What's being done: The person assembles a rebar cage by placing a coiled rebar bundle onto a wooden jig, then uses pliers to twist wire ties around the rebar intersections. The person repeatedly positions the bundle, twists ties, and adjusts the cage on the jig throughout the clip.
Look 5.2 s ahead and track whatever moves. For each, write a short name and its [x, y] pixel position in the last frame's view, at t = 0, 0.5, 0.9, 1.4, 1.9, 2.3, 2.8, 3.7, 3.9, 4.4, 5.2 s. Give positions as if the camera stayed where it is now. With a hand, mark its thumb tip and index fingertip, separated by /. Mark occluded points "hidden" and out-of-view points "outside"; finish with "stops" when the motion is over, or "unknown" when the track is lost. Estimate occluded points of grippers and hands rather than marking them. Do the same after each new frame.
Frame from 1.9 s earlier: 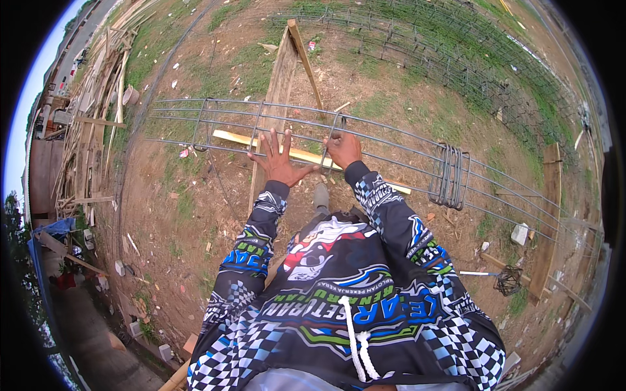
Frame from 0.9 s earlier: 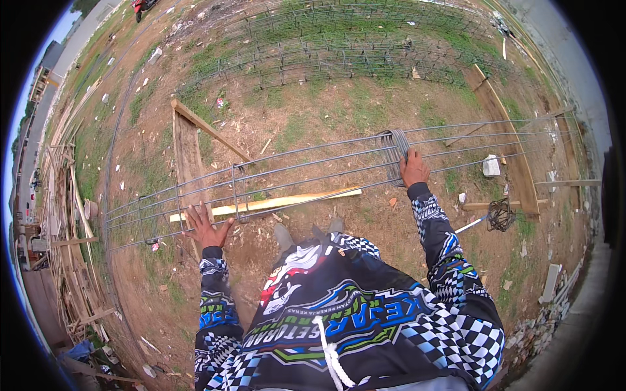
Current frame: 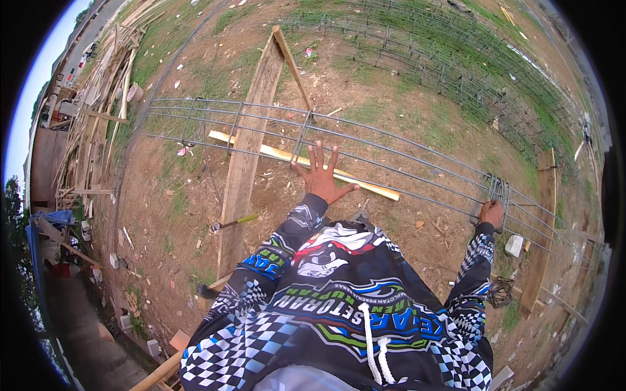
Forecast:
single rectangular steel stirrup: hidden [477, 187] [476, 193] [472, 191] [402, 171] [371, 159] [373, 157] [372, 158] [372, 152] [379, 156] [379, 157]
right hand: [487, 200]/[490, 203] [466, 193]/[473, 191] [481, 194]/[483, 195] [469, 194]/[472, 197] [397, 180]/[404, 180] [365, 164]/[374, 166] [368, 158]/[375, 161] [369, 165]/[373, 168] [362, 161]/[366, 164] [379, 156]/[384, 162] [353, 186]/[349, 204]

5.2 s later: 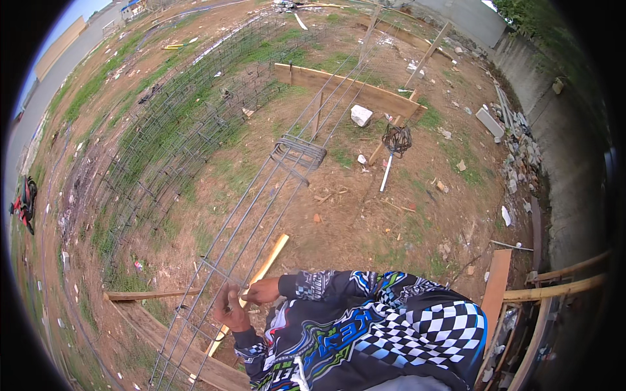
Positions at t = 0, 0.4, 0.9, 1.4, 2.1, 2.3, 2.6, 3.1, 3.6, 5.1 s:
single rectangular steel stirrup: [290, 169] [290, 169] [290, 169] [290, 169] [290, 169] [290, 169] [290, 169] [290, 171] [289, 170] [256, 221]
left hand: [228, 291]/[223, 283] [239, 285]/[235, 278] [224, 279]/[231, 272] [210, 289]/[212, 280] [224, 285]/[230, 278] [233, 281]/[237, 275] [269, 277]/[241, 264] [278, 235]/[233, 243] [272, 234]/[229, 248] [272, 241]/[230, 253]
right hand: [243, 299]/[261, 303] [249, 296]/[268, 304] [256, 293]/[266, 300] [247, 294]/[247, 295] [262, 296]/[258, 296] [270, 296]/[273, 295] [288, 244]/[293, 246] [296, 173]/[299, 166] [288, 173]/[292, 169] [300, 155]/[300, 147]

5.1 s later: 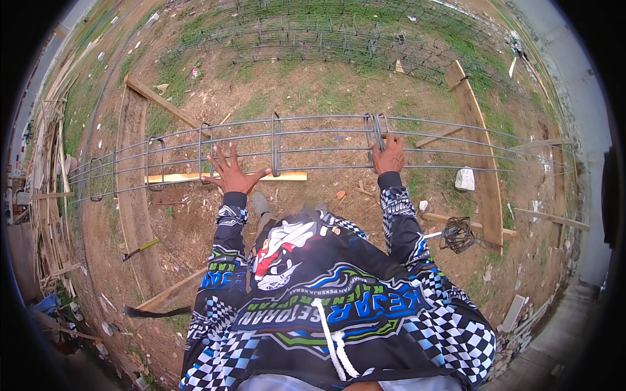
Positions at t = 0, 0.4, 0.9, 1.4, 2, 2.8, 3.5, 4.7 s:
bundle of rectangular steel stirrups: [379, 140] [386, 140] [429, 140] stops
right hand: [376, 143]/[384, 137] [387, 142]/[396, 138] [424, 145]/[430, 143] [418, 160]/[428, 142] stops

